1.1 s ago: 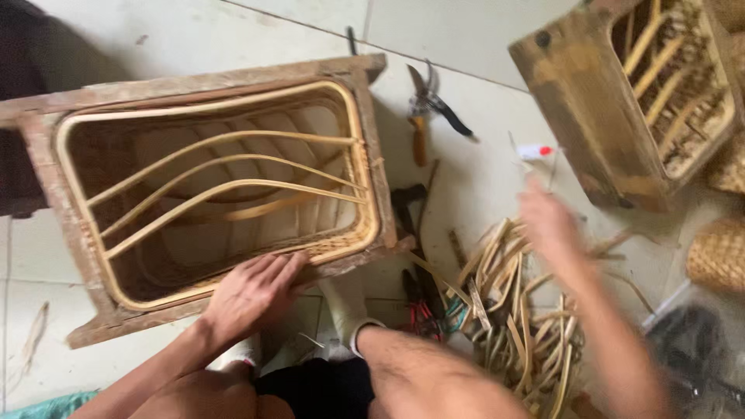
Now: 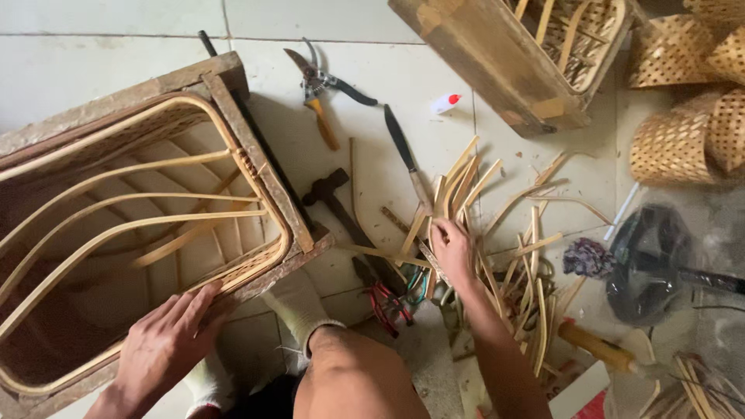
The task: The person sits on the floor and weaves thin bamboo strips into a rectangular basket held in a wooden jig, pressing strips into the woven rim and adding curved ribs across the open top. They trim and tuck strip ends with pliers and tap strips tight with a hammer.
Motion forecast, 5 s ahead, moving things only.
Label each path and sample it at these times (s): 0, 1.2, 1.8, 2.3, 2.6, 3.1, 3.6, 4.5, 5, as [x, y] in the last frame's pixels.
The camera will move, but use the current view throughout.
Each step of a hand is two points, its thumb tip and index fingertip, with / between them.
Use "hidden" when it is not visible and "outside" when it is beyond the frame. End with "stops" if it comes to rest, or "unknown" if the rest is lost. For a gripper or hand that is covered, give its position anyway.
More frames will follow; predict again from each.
thin curved bamboo strip: hidden [412, 210] [209, 132] [216, 163] [214, 168] [222, 170] [221, 171] [216, 162] [216, 162]
flat curved bamboo strip: [399, 223] [399, 223] [399, 223] [399, 223] [399, 223] [399, 223] [399, 223] [389, 220] [307, 177]
left hand: [220, 318]/[215, 286] [222, 310]/[225, 269] [220, 311]/[225, 269] [228, 309]/[231, 271] [161, 217]/[152, 172] [177, 116]/[128, 97] [176, 115]/[127, 97] [146, 145]/[102, 115] [195, 316]/[165, 262]
right hand: [431, 228]/[433, 224] [404, 197]/[410, 197] [233, 115]/[220, 79] [217, 132]/[209, 101] [199, 135]/[191, 105] [203, 136]/[197, 113] [201, 135]/[195, 111] [386, 213]/[387, 200] [317, 134]/[317, 126]

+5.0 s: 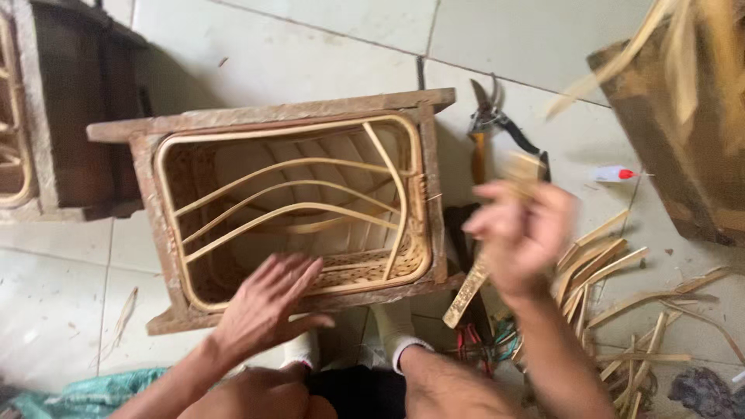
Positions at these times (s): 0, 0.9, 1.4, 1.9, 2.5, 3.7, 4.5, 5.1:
flat curved bamboo strip: [494, 242] [375, 196] [374, 198] [370, 213] [369, 199] stops
hammer with dark handle: [464, 258] [464, 258] [464, 258] [464, 258] [464, 258] [507, 217] [470, 153] [477, 161]
left hand: [322, 305]/[317, 251] [322, 308]/[324, 278] [312, 188]/[321, 138] [320, 153]/[348, 116] [296, 141]/[273, 113] [301, 107]/[299, 102] [303, 111]/[301, 99] [299, 114]/[302, 96]
right hand: [510, 199]/[515, 192] [366, 151]/[368, 124] [352, 154]/[352, 128] [338, 156]/[338, 137] [544, 215]/[553, 206] [502, 208]/[493, 205] [449, 135]/[439, 139] [459, 146]/[454, 142]

